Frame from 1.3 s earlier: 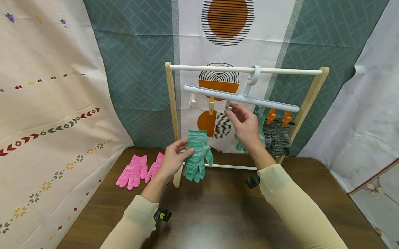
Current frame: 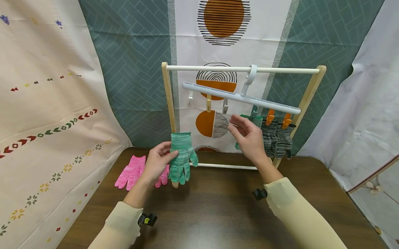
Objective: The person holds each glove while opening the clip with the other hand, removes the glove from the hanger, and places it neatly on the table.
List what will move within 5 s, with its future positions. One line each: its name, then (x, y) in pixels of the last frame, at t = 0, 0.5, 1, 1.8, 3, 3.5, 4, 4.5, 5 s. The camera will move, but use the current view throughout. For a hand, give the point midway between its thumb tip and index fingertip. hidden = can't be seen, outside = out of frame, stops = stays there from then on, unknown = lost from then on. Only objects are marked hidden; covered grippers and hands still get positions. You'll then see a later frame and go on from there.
green knit glove: (181, 157) (174, 159) (165, 160) (143, 172) (124, 201) (119, 205) (117, 207) stops
left hand: (175, 148) (167, 150) (157, 152) (135, 162) (118, 190) (114, 193) (112, 195) (112, 185) (119, 176)
right hand: (229, 122) (229, 131) (230, 137) (233, 143) (235, 146) (237, 146) (240, 145) (243, 145) (248, 144)

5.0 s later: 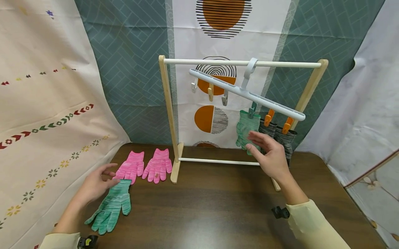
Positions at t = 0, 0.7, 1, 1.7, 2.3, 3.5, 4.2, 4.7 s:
green knit glove: (247, 128) (247, 128) (247, 128) (247, 128) (247, 128) (233, 136) (230, 139) (231, 139)
pale blue clip hanger: (243, 93) (243, 93) (243, 93) (243, 93) (243, 93) (232, 95) (227, 95) (228, 95)
left hand: (116, 172) (134, 166) (144, 164) (167, 162) (180, 156) (225, 124) stops
right hand: (248, 140) (258, 134) (259, 132) (254, 125) (251, 112) (244, 108) (239, 107) (238, 107)

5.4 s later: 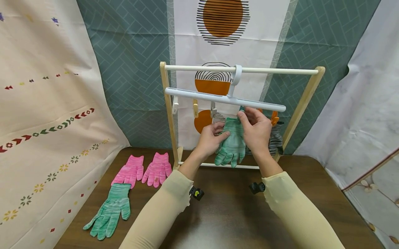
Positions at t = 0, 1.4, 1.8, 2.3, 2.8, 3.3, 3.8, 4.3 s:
green knit glove: (231, 142) (225, 149) (221, 153) (215, 157) (210, 158) (205, 159) (200, 159) (195, 162)
pale blue clip hanger: (229, 100) (239, 100) (239, 99) (240, 99) (239, 99) stops
left hand: (227, 129) (221, 136) (215, 140) (210, 144) (204, 146) (198, 146) (193, 146) (187, 149)
right hand: (240, 110) (248, 110) (248, 111) (250, 111) (250, 111) (250, 115) (250, 120) (247, 128)

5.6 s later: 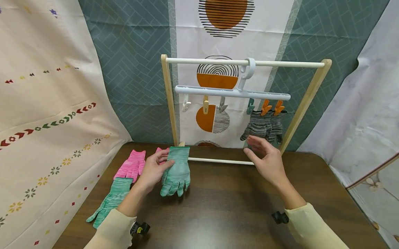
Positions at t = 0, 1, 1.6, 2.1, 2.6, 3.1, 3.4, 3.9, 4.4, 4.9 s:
green knit glove: (177, 171) (158, 193) (155, 202) (155, 204) stops
left hand: (170, 156) (154, 175) (151, 182) (149, 184) (147, 185) (146, 179) (151, 173) (166, 165) (179, 164) (196, 153)
right hand: (245, 143) (253, 148) (262, 143) (270, 131) (273, 119) (269, 113) (267, 110) (265, 109) stops

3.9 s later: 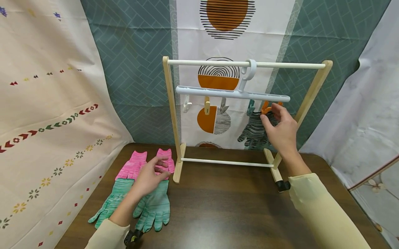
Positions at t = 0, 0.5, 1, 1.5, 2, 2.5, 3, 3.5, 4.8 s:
dark gray knit glove: (254, 130) (254, 130) (254, 130) (254, 130) (254, 130) (258, 142) (255, 144) (254, 143) (236, 152)
left hand: (167, 166) (180, 165) (197, 154) (219, 143) (238, 130) (249, 126) (251, 127) (251, 128) (231, 137)

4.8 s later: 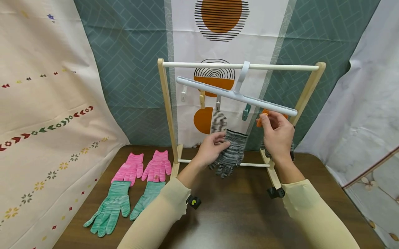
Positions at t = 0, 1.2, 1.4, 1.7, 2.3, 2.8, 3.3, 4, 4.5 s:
dark gray knit glove: (230, 153) (213, 165) (207, 168) (199, 175) (190, 188) (185, 195) (185, 200) stops
left hand: (227, 138) (208, 148) (203, 151) (195, 157) (186, 169) (181, 176) (180, 182) (179, 184) (177, 184)

